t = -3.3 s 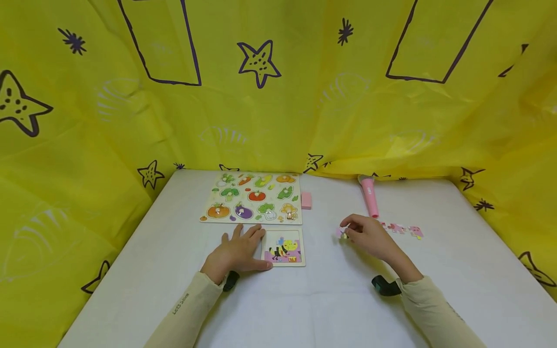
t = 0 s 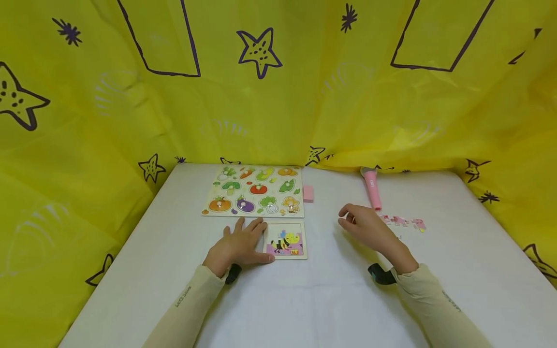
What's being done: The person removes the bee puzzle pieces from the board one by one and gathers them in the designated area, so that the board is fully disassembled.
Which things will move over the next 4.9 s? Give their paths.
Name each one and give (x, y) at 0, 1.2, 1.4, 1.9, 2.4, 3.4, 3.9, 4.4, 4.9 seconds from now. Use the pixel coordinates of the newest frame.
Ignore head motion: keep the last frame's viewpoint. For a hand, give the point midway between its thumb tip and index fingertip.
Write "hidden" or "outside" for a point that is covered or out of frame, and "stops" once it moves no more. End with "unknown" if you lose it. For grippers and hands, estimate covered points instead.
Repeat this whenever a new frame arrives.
right hand: (343, 220) (285, 237) (284, 239) (285, 242) (286, 242) (286, 240) (285, 237) (285, 234) (289, 230)

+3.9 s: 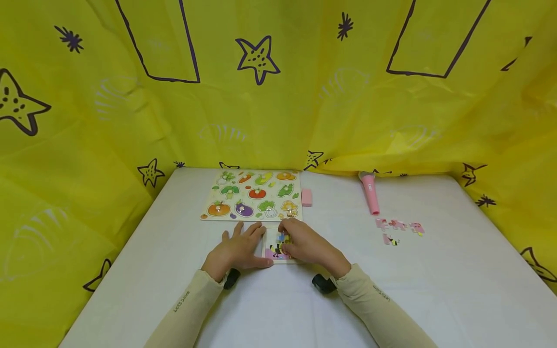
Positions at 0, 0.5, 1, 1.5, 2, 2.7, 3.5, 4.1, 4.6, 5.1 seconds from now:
puzzle piece with blue wing and bee stripes: (284, 242) (281, 243) (286, 241) (299, 238) (320, 237) (354, 242) (388, 241) (403, 239) stops
right hand: (284, 241) (283, 238) (287, 233) (303, 231) (324, 230) (359, 234) (392, 232) (409, 233) (414, 233) (413, 234)

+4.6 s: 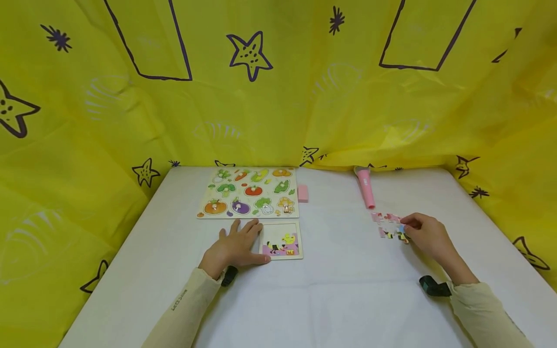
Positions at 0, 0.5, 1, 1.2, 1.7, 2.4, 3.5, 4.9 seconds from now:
right hand: (409, 227) (408, 227) (408, 229) (408, 229) (404, 231) (381, 223) (315, 232) (290, 242)

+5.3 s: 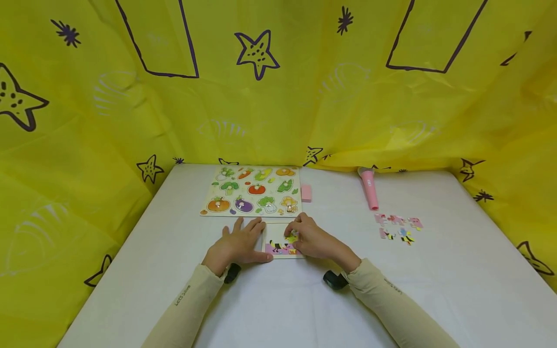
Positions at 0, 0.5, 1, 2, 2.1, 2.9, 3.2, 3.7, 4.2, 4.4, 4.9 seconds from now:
puzzle piece with yellow bee face: (292, 238) (292, 237) (292, 238) (303, 232) (307, 232) (338, 230) (351, 228) (371, 229) (391, 229) (400, 227) (420, 230)
right hand: (294, 243) (294, 242) (292, 243) (309, 231) (312, 230) (342, 226) (357, 225) (377, 223) (398, 222) (406, 223) (429, 225)

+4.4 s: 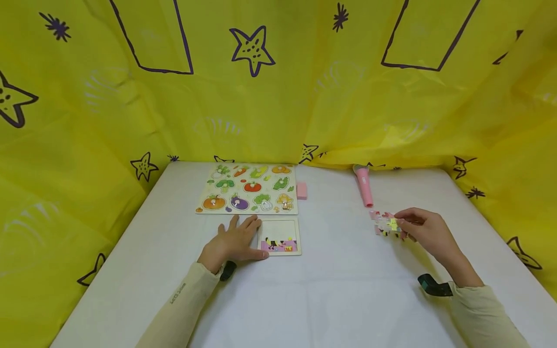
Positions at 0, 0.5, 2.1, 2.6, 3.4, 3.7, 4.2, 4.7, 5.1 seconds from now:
puzzle piece with yellow bee face: (394, 224) (414, 226) (415, 232) stops
right hand: (400, 220) (423, 222) (427, 229) (384, 214) (313, 217) (293, 225) (274, 238) (270, 245) (269, 246)

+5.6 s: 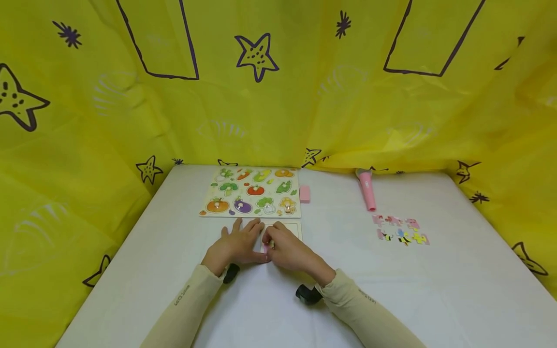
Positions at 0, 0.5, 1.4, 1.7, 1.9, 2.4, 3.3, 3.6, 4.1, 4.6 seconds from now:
pink corner puzzle piece with black stripe: (268, 246) (269, 247) (279, 239) (290, 236) (301, 236) (325, 234) (361, 237) (370, 239) (384, 245) (392, 250)
right hand: (272, 249) (273, 247) (281, 238) (294, 232) (305, 231) (328, 231) (365, 234) (374, 236) (392, 246) (401, 249)

